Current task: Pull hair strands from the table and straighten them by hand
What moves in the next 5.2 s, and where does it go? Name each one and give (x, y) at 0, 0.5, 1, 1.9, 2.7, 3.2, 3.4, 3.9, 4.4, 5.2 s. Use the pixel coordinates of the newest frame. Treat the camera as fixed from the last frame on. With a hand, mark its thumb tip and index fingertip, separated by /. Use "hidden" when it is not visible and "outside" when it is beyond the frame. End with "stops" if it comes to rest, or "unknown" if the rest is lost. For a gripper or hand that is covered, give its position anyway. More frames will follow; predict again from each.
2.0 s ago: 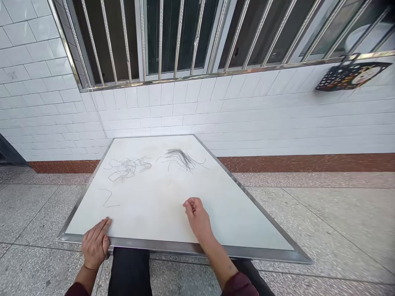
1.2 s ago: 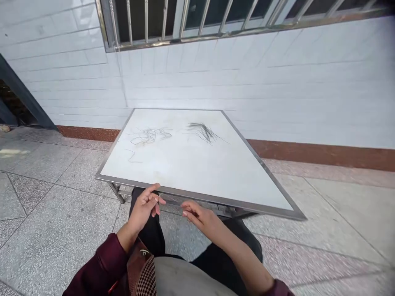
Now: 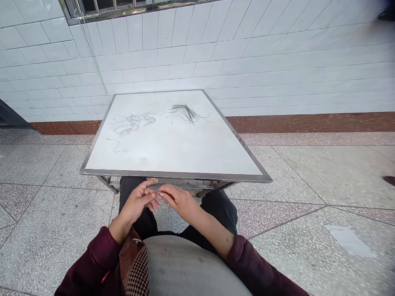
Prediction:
single thin hair strand: (157, 192) (159, 191) (161, 187) (158, 190) (157, 189) (156, 188) (155, 187) (154, 190) (154, 189) (155, 184)
left hand: (157, 192)/(157, 182) (161, 191)/(160, 180) (164, 187)/(159, 171) (160, 186)/(155, 174) (157, 184)/(148, 172) (155, 182)/(148, 171) (153, 180)/(146, 169) (150, 179)/(143, 168) (147, 176)/(144, 165) (151, 187)/(149, 180)
right hand: (163, 193)/(159, 193) (163, 191)/(163, 195) (166, 188)/(162, 189) (165, 192)/(161, 194) (163, 193)/(157, 191) (161, 195)/(157, 190) (161, 196)/(158, 193) (159, 200)/(158, 200) (159, 198)/(161, 201) (161, 191)/(161, 194)

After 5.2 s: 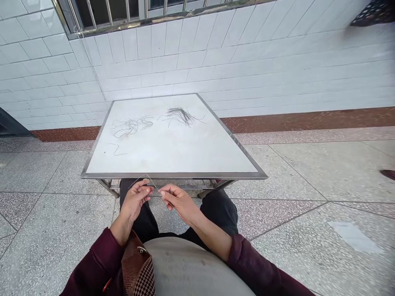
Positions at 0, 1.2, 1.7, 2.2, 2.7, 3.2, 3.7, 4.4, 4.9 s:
single thin hair strand: (154, 184) (153, 194) (153, 197) (152, 200) (164, 203) (163, 198) (161, 189) (162, 189) (158, 199)
left hand: (150, 188)/(148, 182) (152, 186)/(150, 178) (152, 187)/(150, 178) (152, 189)/(151, 178) (164, 195)/(165, 184) (163, 189)/(162, 186) (162, 181)/(161, 181) (153, 181)/(157, 183) (155, 186)/(157, 188)
right hand: (160, 191)/(160, 194) (158, 200)/(156, 199) (157, 201)/(154, 199) (159, 204)/(154, 204) (168, 206)/(166, 205) (165, 205)/(163, 204) (164, 191)/(162, 192) (170, 195)/(165, 193) (163, 205)/(157, 203)

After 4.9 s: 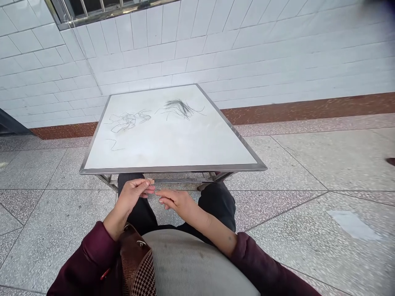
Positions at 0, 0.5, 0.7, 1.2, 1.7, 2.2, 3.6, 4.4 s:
single thin hair strand: (155, 192) (156, 194) (156, 195) (157, 201) (158, 201) (161, 197) (166, 182) (161, 181)
left hand: (151, 180)/(154, 182) (148, 180)/(150, 183) (151, 182)/(150, 183) (158, 193)/(155, 194) (158, 192)/(156, 194) (160, 189)/(158, 192) (149, 179)/(150, 176) (165, 187)/(163, 179)
right hand: (160, 199)/(154, 196) (163, 198)/(160, 200) (164, 199)/(159, 203) (162, 208)/(162, 214) (166, 204)/(160, 210) (168, 203)/(163, 203) (176, 185)/(174, 187) (171, 186)/(168, 187)

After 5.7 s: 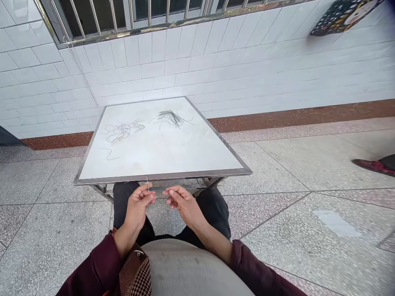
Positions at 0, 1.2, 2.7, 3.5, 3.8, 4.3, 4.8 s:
single thin hair strand: (151, 190) (149, 191) (157, 203) (141, 187) (126, 180) (127, 166) (129, 156)
left hand: (155, 194)/(151, 185) (158, 196)/(157, 189) (162, 208)/(164, 204) (144, 191)/(145, 189) (130, 180)/(127, 177) unknown
right hand: (169, 191)/(167, 191) (166, 194)/(163, 200) (157, 192)/(153, 191) (164, 191)/(161, 189) (164, 203)/(161, 204) (162, 214)/(161, 219) (165, 217)/(162, 223)

